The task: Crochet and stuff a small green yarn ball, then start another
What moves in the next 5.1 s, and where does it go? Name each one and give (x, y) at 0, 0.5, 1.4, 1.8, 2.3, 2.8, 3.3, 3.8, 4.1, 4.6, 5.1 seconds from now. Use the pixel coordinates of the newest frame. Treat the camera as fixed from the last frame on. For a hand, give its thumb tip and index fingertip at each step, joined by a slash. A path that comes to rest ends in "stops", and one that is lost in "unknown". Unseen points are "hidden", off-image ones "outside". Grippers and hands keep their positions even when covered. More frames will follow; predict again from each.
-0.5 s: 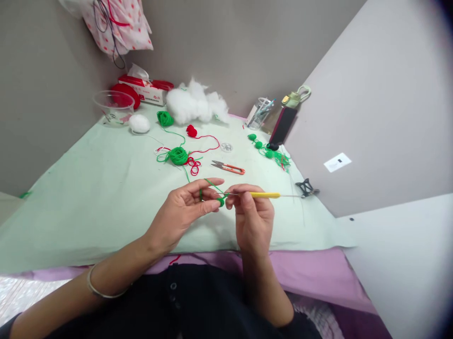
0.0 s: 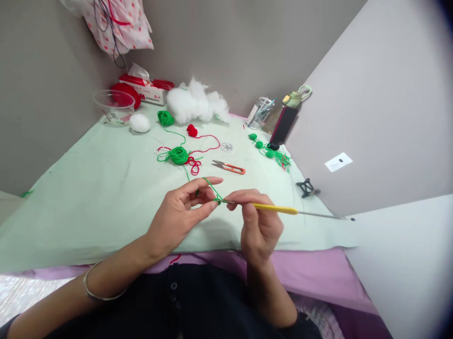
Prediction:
yellow-handled crochet hook: (273, 208) (250, 242) (252, 225) (263, 204) (268, 196) (265, 220) (274, 210) (271, 207) (239, 231) (266, 203) (272, 202)
right hand: (245, 203)/(233, 201) (225, 214)/(217, 208) (231, 204)/(223, 197) (235, 198)/(227, 194) (248, 195)/(238, 195) (238, 210)/(227, 203) (246, 202)/(235, 198) (245, 199)/(235, 199) (227, 204)/(220, 198) (239, 197)/(229, 194) (248, 200)/(236, 197)

